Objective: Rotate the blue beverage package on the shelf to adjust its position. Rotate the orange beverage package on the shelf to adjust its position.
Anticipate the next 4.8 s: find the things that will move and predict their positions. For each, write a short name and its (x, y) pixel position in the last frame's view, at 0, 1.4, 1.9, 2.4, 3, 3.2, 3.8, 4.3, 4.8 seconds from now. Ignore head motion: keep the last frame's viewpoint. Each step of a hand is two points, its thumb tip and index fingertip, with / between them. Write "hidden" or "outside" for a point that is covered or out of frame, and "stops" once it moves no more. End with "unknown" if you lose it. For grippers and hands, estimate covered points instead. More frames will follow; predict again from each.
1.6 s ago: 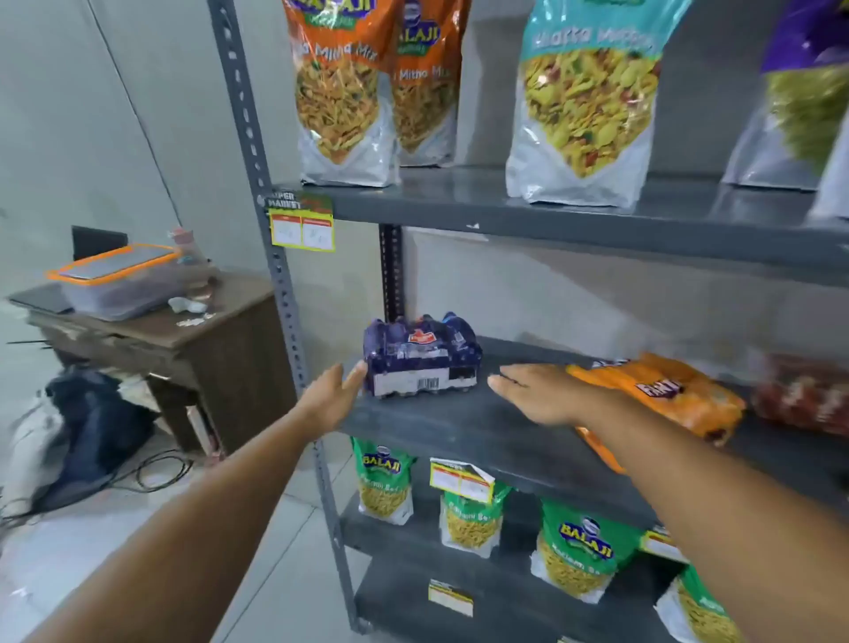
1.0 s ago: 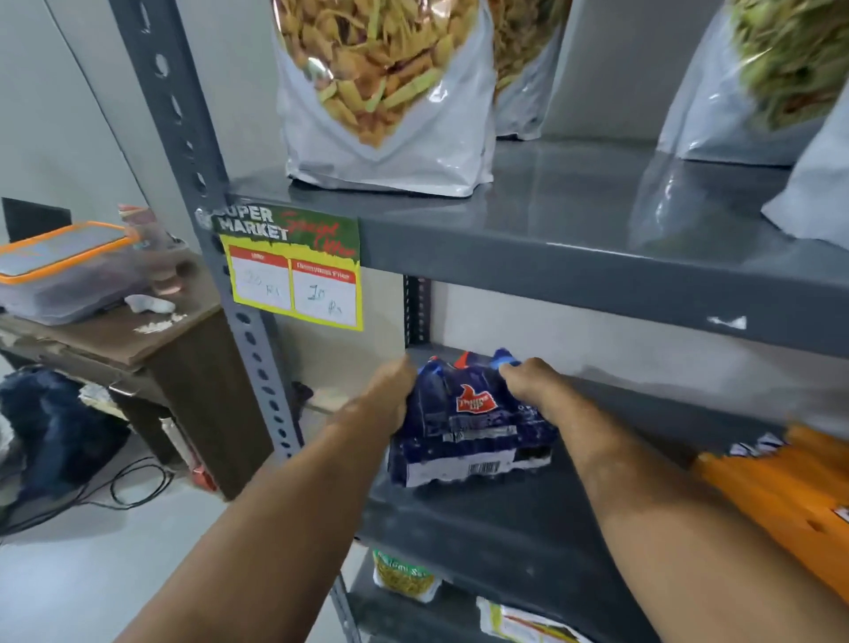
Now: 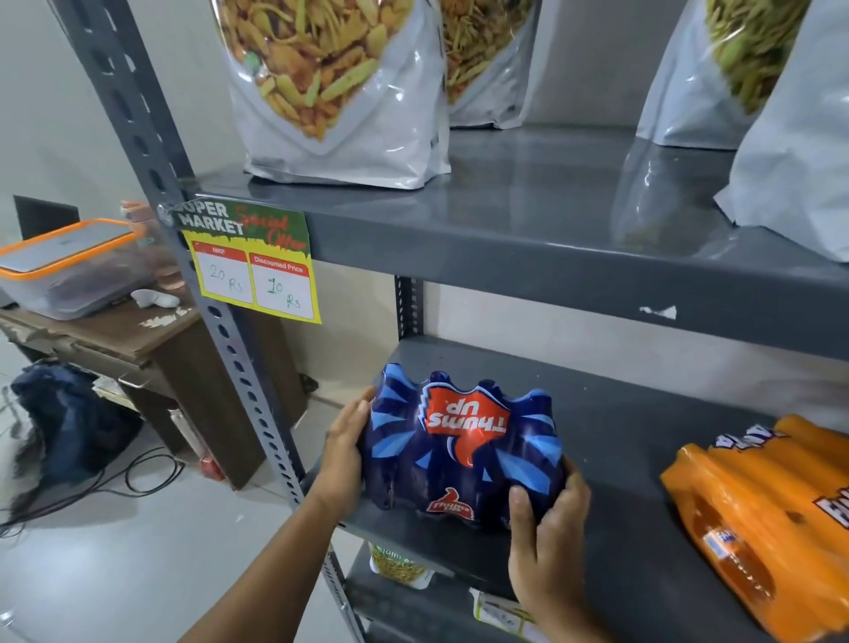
blue Thums Up bottle pack: (462, 445) (447, 428) (436, 436) (434, 457) (426, 456) stops
orange Fanta bottle pack: (769, 524) (769, 524) (769, 524) (769, 524) (769, 524) (769, 524) (798, 530) (797, 527) outside
left hand: (365, 402)/(389, 390) (400, 337)/(430, 352) (335, 390)/(369, 382) (330, 428)/(361, 425) (362, 427)/(344, 388) (549, 423)/(521, 347) (744, 461)/(690, 475) (774, 477)/(732, 468) outside/(754, 477)
right hand: (518, 484)/(545, 448) (481, 489)/(497, 444) (533, 439)/(518, 424) (530, 446)/(501, 464) (546, 444)/(538, 422) (634, 411)/(645, 378) (843, 437)/outside outside outside

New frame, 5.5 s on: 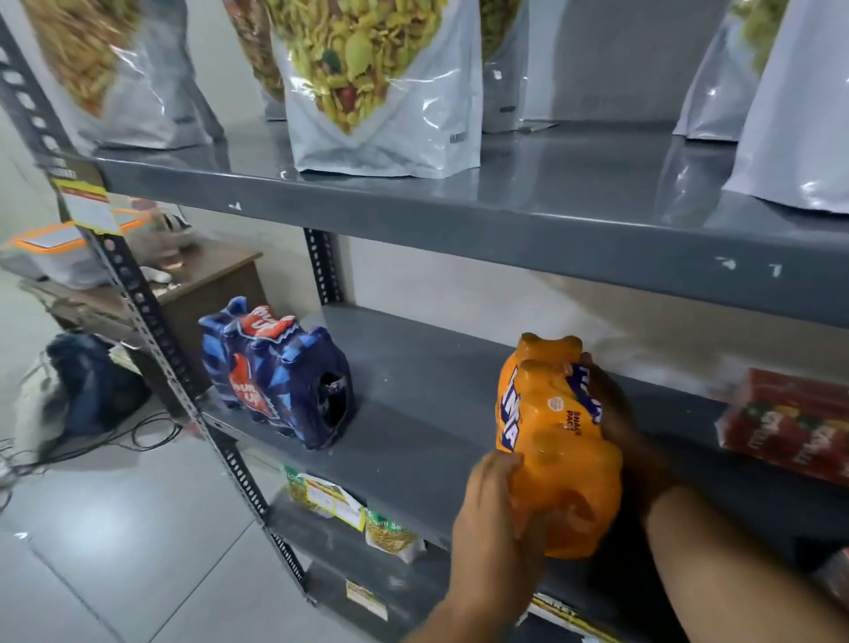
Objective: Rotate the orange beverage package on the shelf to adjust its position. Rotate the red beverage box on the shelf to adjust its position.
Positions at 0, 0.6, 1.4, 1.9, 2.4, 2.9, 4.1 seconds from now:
orange Fanta bottle pack: (557, 444) (546, 440) (547, 435) (528, 476) (560, 497) stops
left hand: (560, 513)/(525, 460) (543, 318)/(553, 355) (459, 364)/(499, 388) (433, 399)/(476, 422) (479, 307)/(496, 324) outside/(818, 379) outside
right hand: (576, 364)/(563, 379) (601, 483)/(619, 464) (654, 436)/(614, 420) (635, 476)/(600, 459) (688, 440)/(677, 417) outside outside

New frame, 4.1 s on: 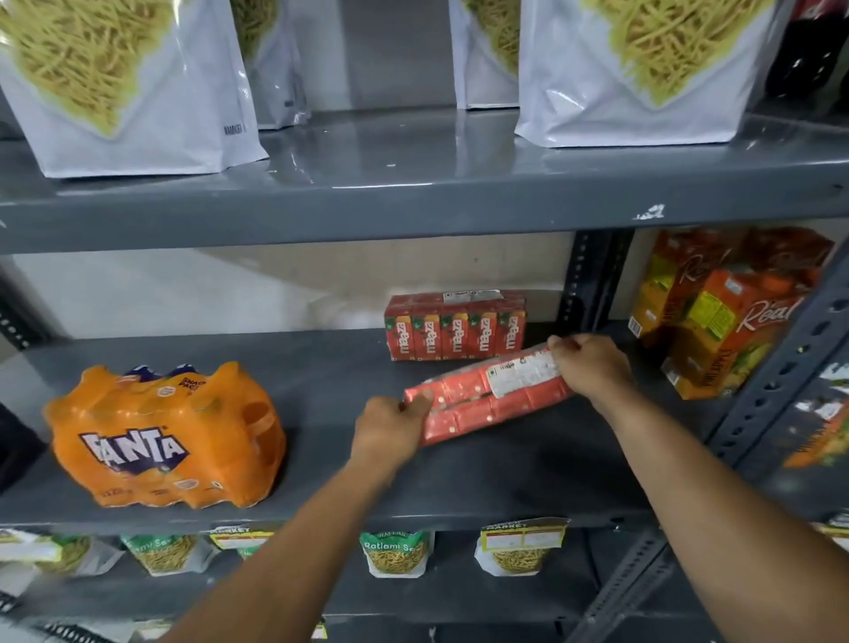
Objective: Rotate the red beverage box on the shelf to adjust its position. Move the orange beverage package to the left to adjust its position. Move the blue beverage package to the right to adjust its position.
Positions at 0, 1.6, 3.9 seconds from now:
red Maaza carton pack: (488, 394) (480, 437) hidden
left hand: (423, 389)/(417, 424) (397, 413)/(416, 414) outside
right hand: (551, 335)/(557, 354) (564, 403)/(557, 388) outside

